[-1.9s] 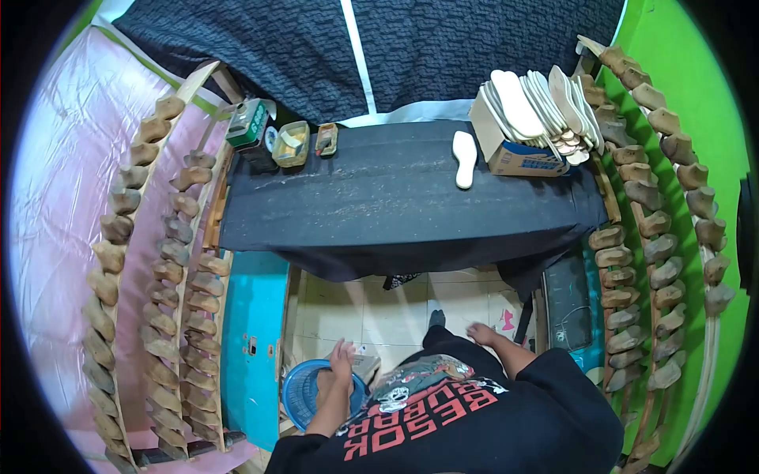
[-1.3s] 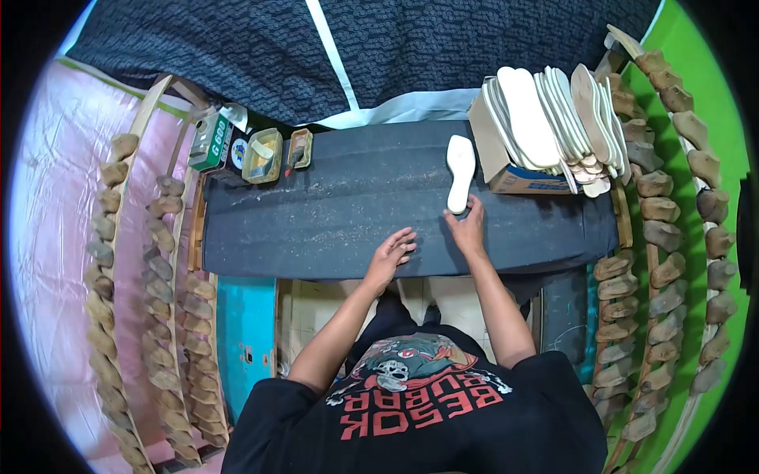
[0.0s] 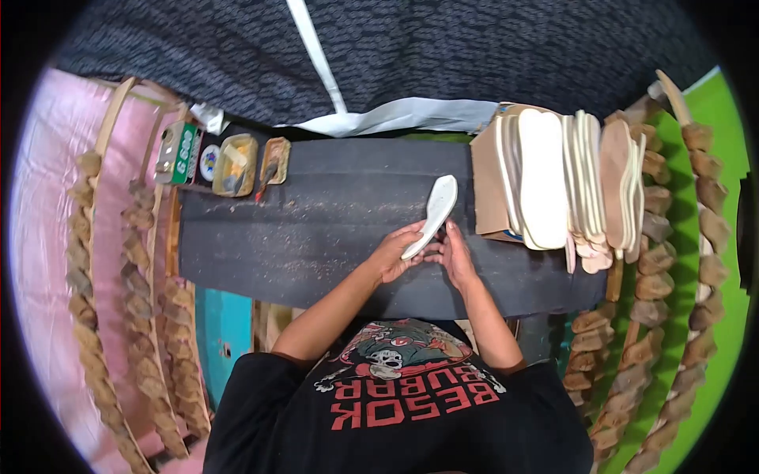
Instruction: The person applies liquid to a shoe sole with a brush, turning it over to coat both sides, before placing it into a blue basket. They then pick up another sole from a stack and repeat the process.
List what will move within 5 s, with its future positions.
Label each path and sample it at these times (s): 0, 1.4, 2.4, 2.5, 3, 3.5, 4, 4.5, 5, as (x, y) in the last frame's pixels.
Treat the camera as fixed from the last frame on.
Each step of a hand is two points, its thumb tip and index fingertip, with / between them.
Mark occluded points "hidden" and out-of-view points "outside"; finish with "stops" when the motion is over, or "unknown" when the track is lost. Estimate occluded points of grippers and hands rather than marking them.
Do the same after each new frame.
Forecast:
white and tan shoe sole: (434, 218) (324, 248) (265, 251) (264, 250) (255, 234) (261, 228) (260, 233) (256, 236) (256, 240)
red-handled brush: (267, 178) (267, 178) (270, 164) (266, 164) (256, 173) (241, 229) (234, 241) (228, 226) (243, 206)
left hand: (421, 236)/(431, 222) (293, 235)/(329, 242) (241, 247)/(263, 249) (239, 244)/(261, 244) (228, 232)/(251, 228) (233, 224)/(255, 224) (230, 230)/(256, 230) (226, 232)/(251, 234) (227, 238)/(252, 241)
right hand: (446, 226)/(435, 223) (326, 221)/(334, 220) (253, 165)/(260, 160) (247, 164)/(255, 160) (239, 155)/(247, 163) (218, 235)/(219, 225) (220, 251)/(209, 242) (211, 237)/(204, 229) (229, 220)/(220, 212)

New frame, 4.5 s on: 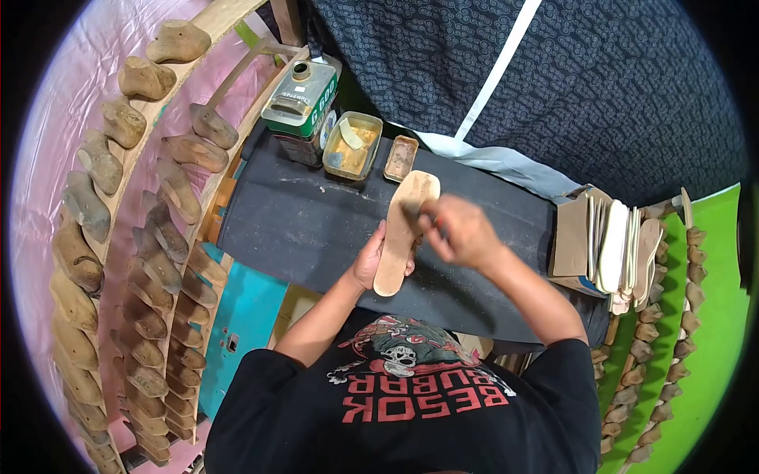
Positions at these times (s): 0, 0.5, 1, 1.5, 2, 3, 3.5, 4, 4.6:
white and tan shoe sole: (401, 232) (400, 237) (395, 233) (397, 231) (393, 232) (384, 213) (399, 221) stops
red-handled brush: (421, 216) (431, 200) (428, 189) (424, 194) (403, 236) (385, 251) (423, 173) (405, 231) (415, 237)
left hand: (379, 219)/(416, 230) (379, 225)/(416, 238) (371, 221)/(408, 227) (374, 219)/(411, 228) (369, 222)/(404, 227) (363, 202)/(394, 204) (378, 212)/(410, 216) (367, 211)/(401, 207) (368, 215)/(404, 219)
right hand: (425, 224)/(426, 213) (438, 212)/(435, 200) (435, 192)/(435, 182) (417, 196)/(420, 186) (404, 245)/(402, 234) (393, 264)/(386, 253) (421, 175)/(427, 172) (408, 232)/(409, 224) (416, 248)/(417, 235)

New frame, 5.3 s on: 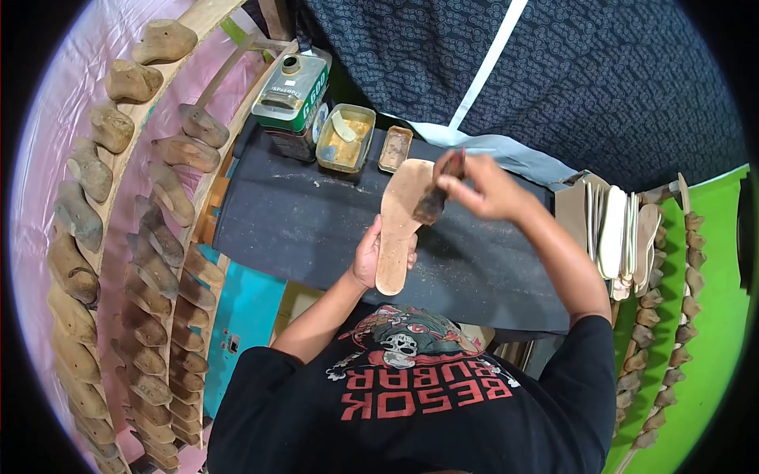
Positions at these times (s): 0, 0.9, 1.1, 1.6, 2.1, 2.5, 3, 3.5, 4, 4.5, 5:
white and tan shoe sole: (400, 225) (410, 224) (401, 221) (403, 214) (396, 213) (396, 219) (380, 234) (350, 236) (355, 233) (361, 235) (429, 266)
red-handled brush: (439, 190) (434, 158) (404, 228) (411, 223) (399, 285) (441, 170) (407, 187) (405, 145) (409, 136) stops
left hand: (375, 214)/(413, 218) (387, 218)/(419, 224) (379, 212)/(408, 211) (382, 202)/(411, 199) (376, 200)/(405, 201) (376, 208)/(404, 209) (360, 224)/(388, 226) (330, 230)/(355, 227) (335, 226)/(359, 223) (342, 228)/(368, 227) (423, 248)/(436, 247)
right hand: (445, 181)/(446, 177) (436, 159)/(437, 148) (415, 246)/(404, 227) (412, 229)/(413, 219) (406, 295)/(407, 285) (444, 165)/(447, 162) (412, 180)/(412, 174) (405, 137)/(412, 134) (413, 119)/(413, 130) (426, 121)/(422, 126) (481, 237)/(446, 236)

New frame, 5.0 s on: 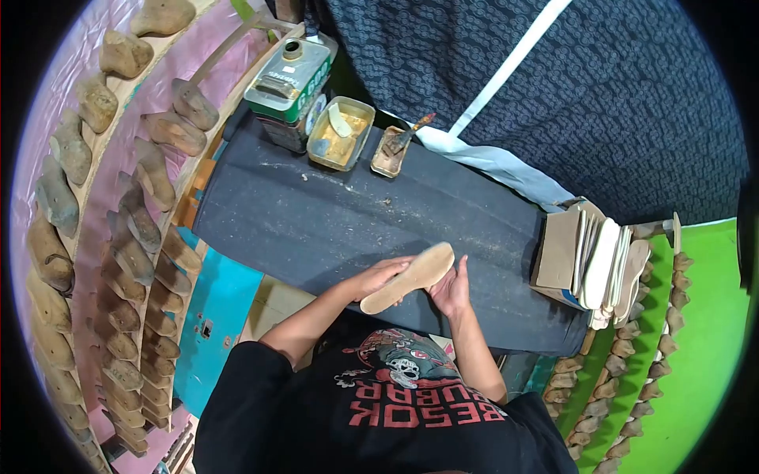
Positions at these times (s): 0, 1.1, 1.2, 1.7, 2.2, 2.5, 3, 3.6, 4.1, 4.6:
white and tan shoe sole: (410, 277) (387, 372) (374, 382) (322, 426) (318, 423) (309, 417) (274, 412) (267, 388) stops
left hand: (407, 260)/(420, 259) (324, 393)/(346, 370) (313, 407)/(330, 384) (282, 442)/(298, 431) (290, 449)/(298, 436) (287, 438)/(296, 426) (258, 420)/(264, 417) (250, 404)/(254, 397) (252, 405)/(260, 400) (292, 417)/(293, 411)
right hand: (468, 254)/(432, 248) (421, 320)/(403, 331) (407, 332)/(390, 343) (327, 389)/(324, 397) (305, 397)/(312, 405) (299, 395)/(302, 402) (270, 398)/(272, 395) (266, 367)/(269, 361) (266, 373)/(269, 365) (282, 388)/(287, 383)

